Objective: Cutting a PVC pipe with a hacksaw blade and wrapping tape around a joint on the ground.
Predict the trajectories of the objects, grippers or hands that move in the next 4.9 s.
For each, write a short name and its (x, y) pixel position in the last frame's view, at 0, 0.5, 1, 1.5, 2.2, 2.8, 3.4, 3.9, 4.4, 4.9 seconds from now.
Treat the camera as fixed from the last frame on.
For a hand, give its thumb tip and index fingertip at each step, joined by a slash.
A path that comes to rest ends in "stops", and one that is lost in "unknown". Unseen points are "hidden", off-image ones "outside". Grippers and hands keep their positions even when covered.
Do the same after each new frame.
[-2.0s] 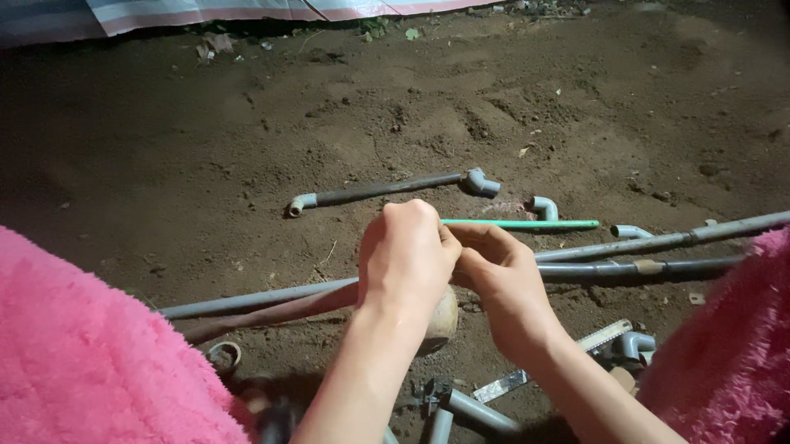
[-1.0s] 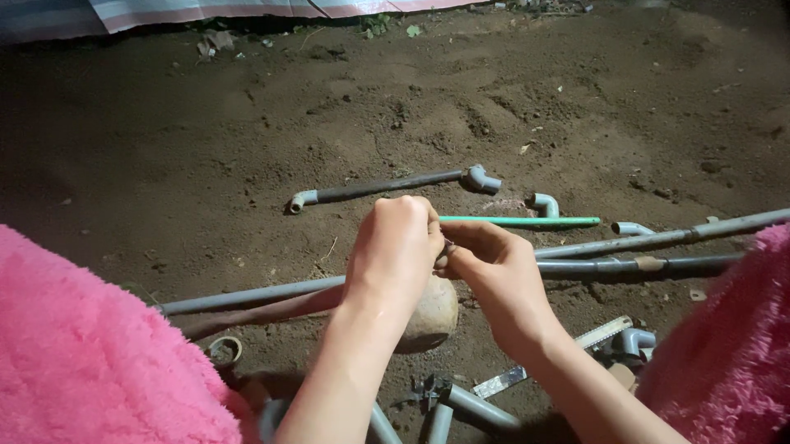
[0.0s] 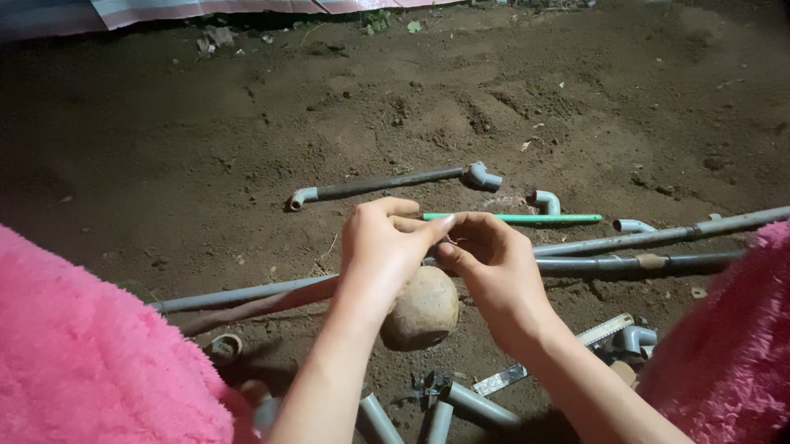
reddish-brown pipe: (321, 291) (325, 300) (315, 295) (301, 297) (323, 299) (324, 297) (325, 291) (322, 290) (327, 286) (317, 289)
black tape strip: hidden hidden (424, 241) (429, 236) (428, 238) (437, 240) (436, 241) (438, 238) (441, 234) (443, 231)
left hand: (442, 216)/(414, 208) (413, 226)/(399, 206) (418, 222)/(411, 214) (429, 220)/(436, 202) (418, 223)/(394, 219) (425, 233)/(411, 228) (440, 209)/(432, 214) (435, 207)/(431, 223) (429, 234)/(440, 234) (411, 259)/(430, 268)
right hand: (435, 245)/(442, 218) (426, 251)/(430, 220) (437, 250)/(443, 224) (434, 249)/(440, 221) (426, 248)/(439, 225) (438, 248)/(449, 235) (428, 254)/(438, 223) (426, 247)/(426, 225) (432, 242)/(441, 230) (417, 238)/(435, 231)

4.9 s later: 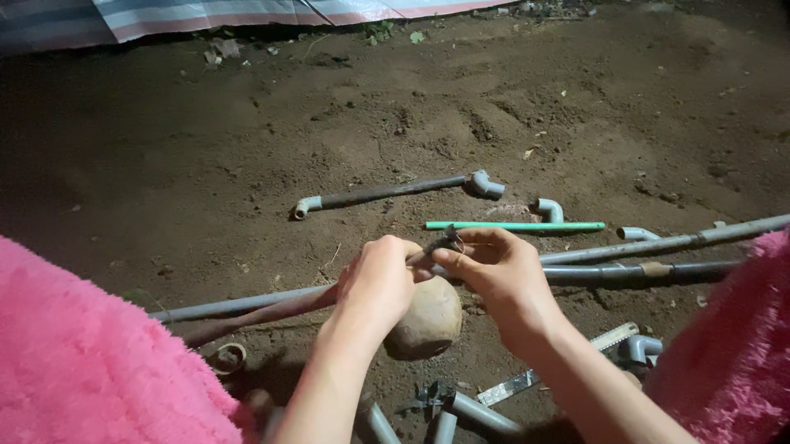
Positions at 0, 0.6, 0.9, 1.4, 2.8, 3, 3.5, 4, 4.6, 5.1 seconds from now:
reddish-brown pipe: (321, 298) (326, 306) (326, 294) (319, 288) (317, 276) stops
black tape strip: (444, 241) (443, 239) (443, 239) (436, 229) (446, 221) (443, 220) (444, 220) (433, 224) (432, 223) (440, 220)
left hand: (414, 268)/(432, 277) (421, 283)/(441, 285) (411, 246)/(438, 258) (405, 213)/(415, 249) (414, 212)/(429, 223) (411, 199)/(424, 219) (415, 215)/(424, 236) (415, 203)/(418, 237) (421, 263)/(422, 216) (428, 238)/(437, 216)
right hand: (419, 248)/(437, 241) (445, 251)/(446, 273) (447, 230)/(454, 251) (425, 258)/(423, 274) (476, 227)/(476, 249) (468, 225)/(468, 248) (453, 212)/(430, 244) (442, 229)/(453, 243) (444, 225)/(450, 239) (445, 226)/(449, 234)

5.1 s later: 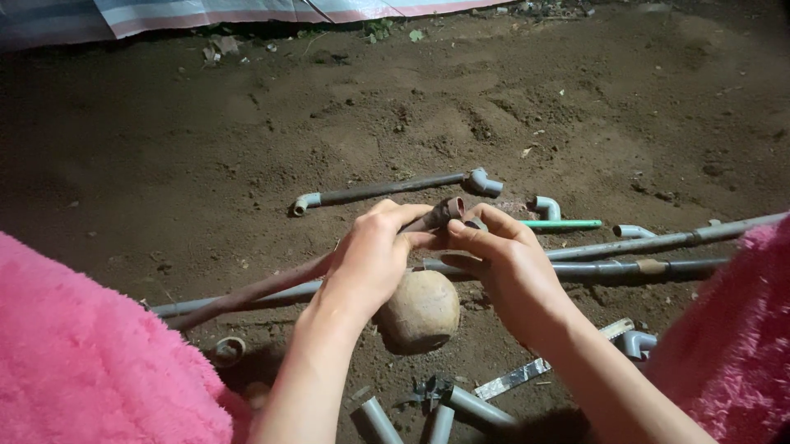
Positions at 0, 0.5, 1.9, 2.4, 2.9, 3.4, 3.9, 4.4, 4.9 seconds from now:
reddish-brown pipe: (318, 266) (318, 270) (315, 280) (321, 268) (332, 255) (329, 260) (329, 251) stops
black tape strip: (438, 216) (437, 213) (446, 223) (449, 207) (450, 198) (447, 205) stops
left hand: (426, 234)/(435, 213) (414, 214)/(430, 228) (417, 205)/(399, 244) (408, 247)/(432, 210) (401, 223)/(435, 180) (417, 222)/(436, 210) (389, 221)/(420, 204) (394, 224)/(426, 218) (410, 203)/(428, 208)
right hand: (443, 222)/(448, 230) (432, 225)/(437, 228) (472, 200)/(446, 230) (475, 201)/(462, 204) (466, 203)/(470, 207) (462, 216)/(460, 225) (461, 197)/(422, 215) (458, 227)/(447, 217) (461, 205)/(451, 223)

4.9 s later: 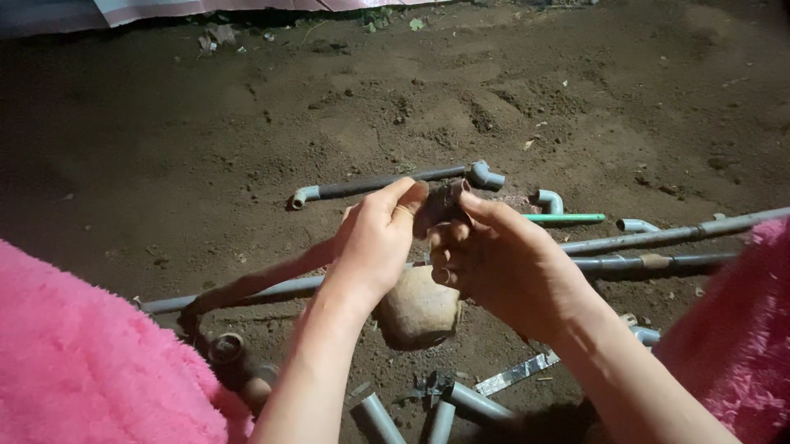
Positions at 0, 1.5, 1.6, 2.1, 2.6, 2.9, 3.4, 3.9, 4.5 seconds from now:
reddish-brown pipe: (322, 254) (323, 251) (324, 251) (325, 253) (318, 261) (319, 264) (326, 261) stops
black tape strip: (444, 203) (453, 191) (452, 192) (452, 196) (447, 204) (451, 208) (452, 213) (451, 220) (451, 208)
left hand: (411, 200)/(430, 204) (430, 213)/(442, 175) (432, 217)/(442, 176) (438, 224)/(449, 177) (438, 228)/(445, 189) (430, 233)/(449, 199) (408, 227)/(443, 213) (421, 219)/(441, 222) (444, 218)/(446, 228)
right hand: (466, 202)/(454, 221) (476, 201)/(468, 229) (474, 202)/(470, 230) (471, 198)/(472, 242) (463, 209)/(469, 253) (462, 210)/(473, 258) (457, 215)/(472, 264) (453, 235)/(444, 274) (464, 209)/(466, 231)

